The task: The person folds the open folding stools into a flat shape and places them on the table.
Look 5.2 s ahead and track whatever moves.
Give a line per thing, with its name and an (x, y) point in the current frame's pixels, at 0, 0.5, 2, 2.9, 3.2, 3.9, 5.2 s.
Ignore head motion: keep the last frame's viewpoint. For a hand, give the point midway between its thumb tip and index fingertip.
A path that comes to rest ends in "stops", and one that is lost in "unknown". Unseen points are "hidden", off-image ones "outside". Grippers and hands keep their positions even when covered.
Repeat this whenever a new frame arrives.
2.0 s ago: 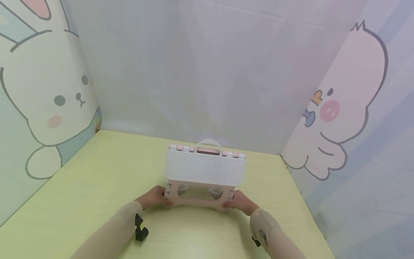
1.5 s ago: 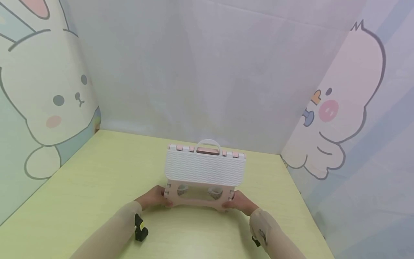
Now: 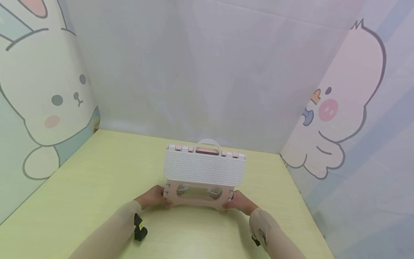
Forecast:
left hand: (170, 206) (170, 206) (170, 206) (167, 198) stops

